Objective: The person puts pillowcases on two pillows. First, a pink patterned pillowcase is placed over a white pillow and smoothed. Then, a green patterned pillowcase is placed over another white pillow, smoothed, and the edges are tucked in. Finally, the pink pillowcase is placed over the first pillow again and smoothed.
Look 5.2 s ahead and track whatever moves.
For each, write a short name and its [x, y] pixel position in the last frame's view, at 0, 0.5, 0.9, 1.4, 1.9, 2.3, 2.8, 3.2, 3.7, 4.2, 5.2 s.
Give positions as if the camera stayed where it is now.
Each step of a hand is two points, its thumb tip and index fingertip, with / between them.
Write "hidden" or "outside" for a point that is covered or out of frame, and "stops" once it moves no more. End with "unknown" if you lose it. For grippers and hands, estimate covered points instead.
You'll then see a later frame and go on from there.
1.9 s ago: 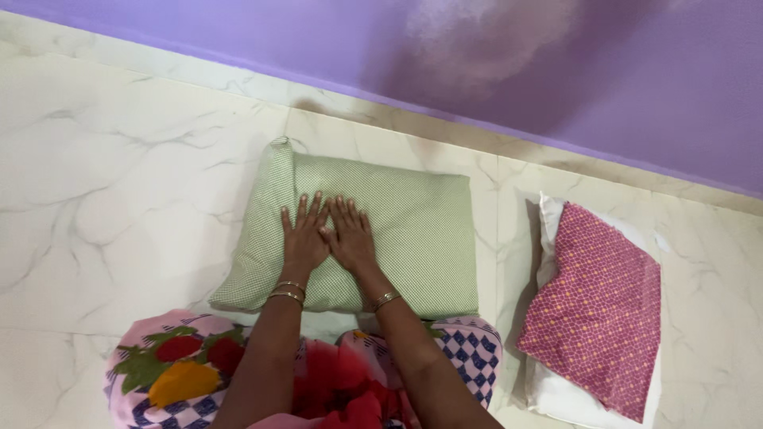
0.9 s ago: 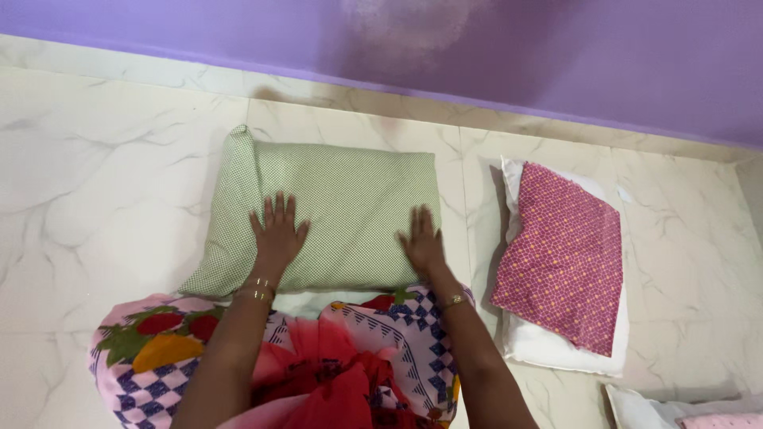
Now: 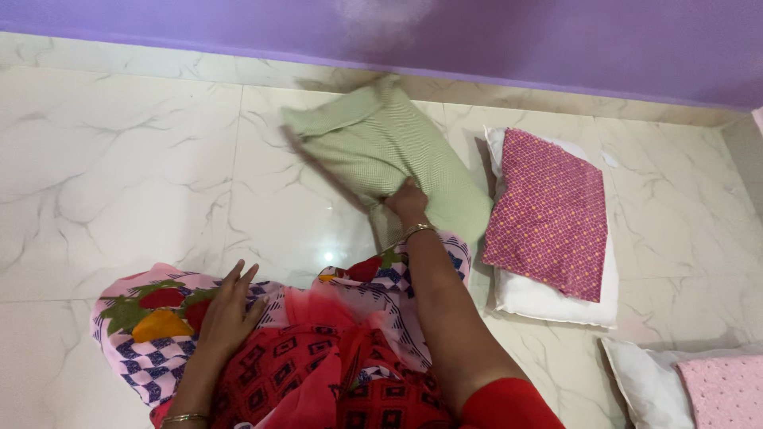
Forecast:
green checked pillow: [402, 169] [483, 205] [498, 214] [498, 214] [498, 214] [498, 214] [513, 212] [544, 223] [531, 213] stops
white pillow: [552, 232] [552, 232] [552, 232] [609, 236] [412, 129] [309, 200] stops
pink patterned pillowcase: [550, 214] [550, 214] [550, 214] [631, 214] [423, 114] [330, 218] [330, 218] [330, 218] [324, 219] [347, 225] [345, 230]
left hand: [266, 298]/[255, 264] [271, 293]/[263, 263] [265, 290]/[258, 263] [250, 278]/[240, 254] [241, 271]/[208, 241] [254, 268]/[236, 236] [215, 252]/[215, 245] [221, 243]/[213, 233] [238, 187]/[229, 183] [360, 313]/[356, 304] [255, 225]/[236, 225]
right hand: [378, 199]/[414, 178] [443, 215]/[480, 211] [538, 246]/[562, 232] [665, 257]/[670, 254] [505, 152]/[501, 146] [417, 216]/[409, 200] [473, 227]/[484, 203] [480, 218]/[494, 197] [384, 251]/[385, 234] [420, 236]/[408, 230] [429, 263]/[425, 251]

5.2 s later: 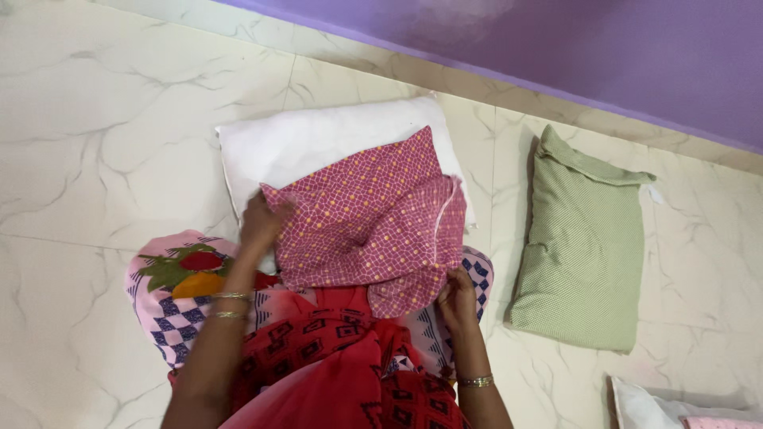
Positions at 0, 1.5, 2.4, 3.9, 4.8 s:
white pillow: [340, 179] [354, 170] [433, 319] [418, 266] [372, 248]
pink patterned pillowcase: [372, 220] [265, 168] [231, 146] [224, 122] [200, 108]
left hand: [284, 197]/[264, 193] [318, 209]/[313, 177] [300, 192]/[303, 178] [292, 139]/[293, 139] [284, 123]/[281, 121]
right hand: [451, 271]/[448, 258] [442, 212]/[458, 189] [470, 420]/[450, 396] [476, 181]/[482, 175] [401, 167]/[407, 163]

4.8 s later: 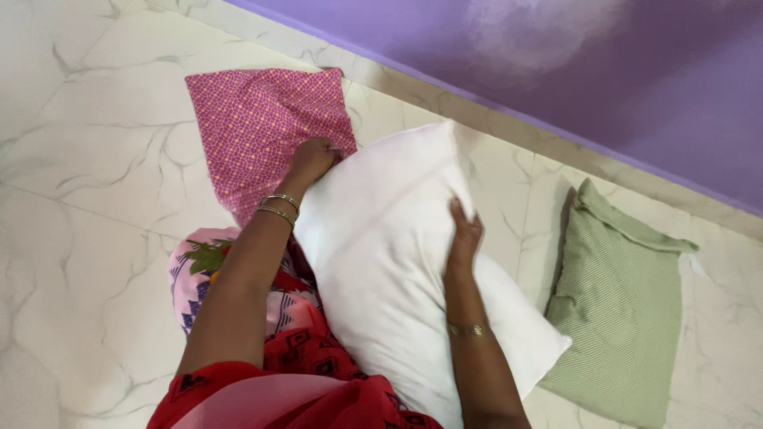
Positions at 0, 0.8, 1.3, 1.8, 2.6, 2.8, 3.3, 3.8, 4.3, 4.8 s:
white pillow: [411, 280] [404, 315] [411, 308] [425, 295] [436, 286] [446, 284] [441, 285] [417, 285] [396, 283] [394, 289]
pink patterned pillowcase: [268, 133] [287, 155] [340, 176] [326, 174] [319, 165] [354, 204] [349, 205] [324, 204] [302, 197] [310, 192]
left hand: [339, 152]/[336, 151] [359, 211]/[359, 210] [326, 248]/[336, 234] [331, 226]/[323, 209] [344, 210]/[338, 205] [374, 273]/[377, 257] [346, 296]/[344, 284] [374, 297]/[356, 284] [396, 181]/[379, 158] [392, 180]/[389, 182]
right hand: [450, 203]/[455, 200] [358, 217]/[362, 215] [374, 214]/[386, 209] [308, 262]/[323, 225] [356, 224]/[363, 201] [354, 221]/[363, 199] [336, 230]/[348, 207] [441, 206]/[447, 212] [396, 257]/[403, 221] [387, 272]/[384, 228]

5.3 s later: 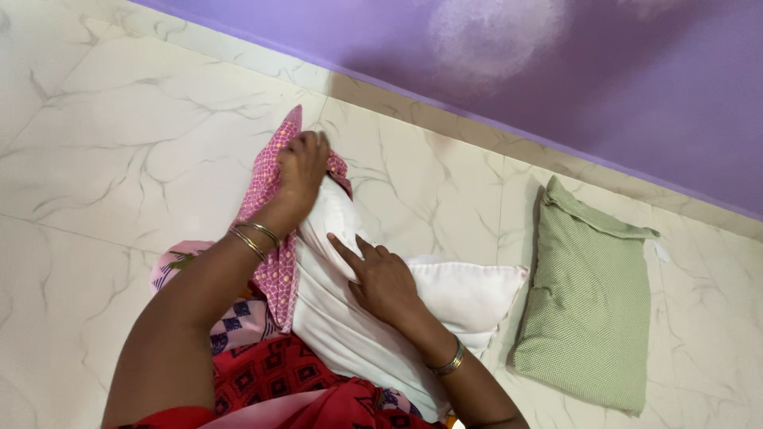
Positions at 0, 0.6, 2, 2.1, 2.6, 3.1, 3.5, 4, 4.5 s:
white pillow: [364, 292] [368, 287] [396, 274] [396, 267] [397, 244] [359, 243] [328, 246] [315, 241] [327, 244]
pink patterned pillowcase: [274, 200] [290, 203] [335, 212] [347, 206] [390, 190] [327, 198] [309, 196] [303, 184] [328, 219]
left hand: [307, 163]/[319, 132] [391, 241]/[386, 225] [361, 271]/[374, 261] [342, 258]/[354, 248] [387, 343]/[384, 330] [324, 298]/[301, 276] [379, 250]/[378, 221] [390, 226]/[388, 226] [400, 316]/[403, 313]
right hand: [353, 281]/[330, 233] [344, 284]/[340, 253] [358, 234]/[362, 223] [372, 215]/[377, 206] [371, 203]/[377, 191] [440, 253]/[431, 245] [384, 287]/[394, 254] [352, 298]/[354, 275] [352, 295]/[362, 276]

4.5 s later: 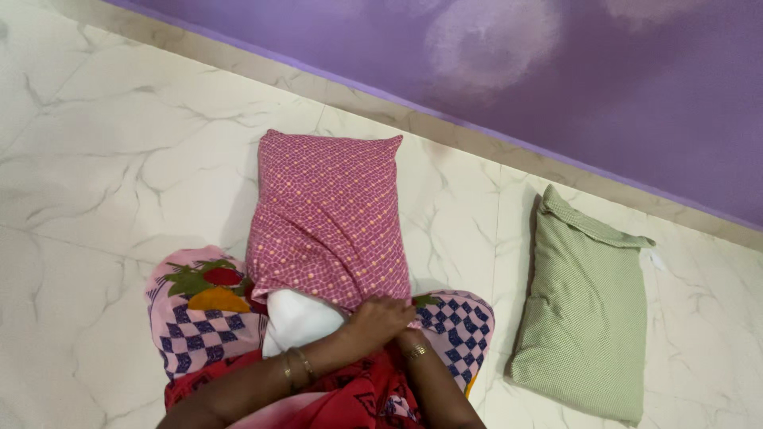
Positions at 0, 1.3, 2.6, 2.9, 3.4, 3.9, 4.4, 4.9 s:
pink patterned pillowcase: [329, 219] [346, 194] [330, 175] [332, 173] [341, 177] [347, 190] [350, 198] [345, 206]
left hand: [400, 317]/[404, 314] [321, 299]/[323, 293] [345, 280]/[346, 272] [347, 286]/[343, 284] [289, 283]/[290, 279] [291, 278]/[287, 270] [294, 267]/[283, 274] [311, 295]/[295, 294]
right hand: [353, 295]/[362, 276] [338, 277]/[349, 254] [372, 281]/[375, 269] [370, 291]/[376, 283] [380, 275]/[391, 269] [418, 292]/[418, 289] [357, 315]/[350, 307] [418, 295]/[423, 298]

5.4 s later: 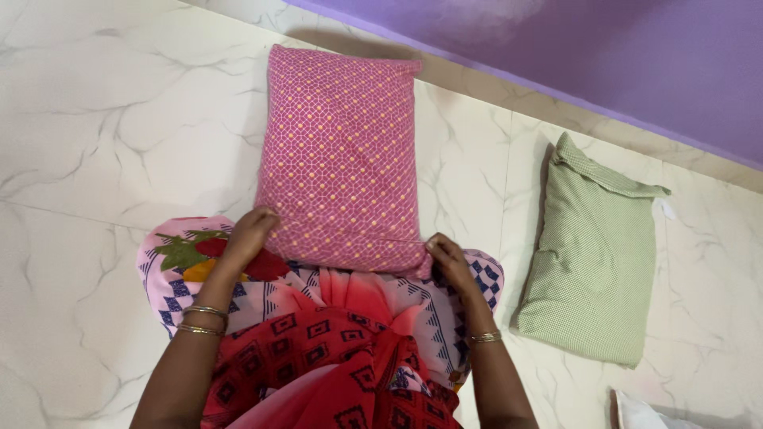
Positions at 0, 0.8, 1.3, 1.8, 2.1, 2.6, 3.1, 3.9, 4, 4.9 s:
pink patterned pillowcase: [342, 161] [353, 165] [351, 178] [349, 162] [349, 162] [349, 171] [347, 169] [347, 178] stops
left hand: [276, 219]/[276, 227] [269, 205]/[265, 179] [350, 195]/[334, 168] [348, 199]/[334, 170] [348, 198]/[335, 169] [348, 191]/[342, 159] [346, 182]/[344, 150] [353, 156]/[360, 134] [377, 162]/[376, 133] [375, 166]/[370, 137]
right hand: [429, 244]/[427, 250] [416, 246]/[426, 217] [357, 184]/[370, 155] [359, 187]/[371, 161] [360, 189]/[371, 164] [373, 144]/[387, 122] [397, 119]/[414, 106] [431, 221]/[460, 218] [434, 191]/[461, 172] [389, 165]/[411, 142]

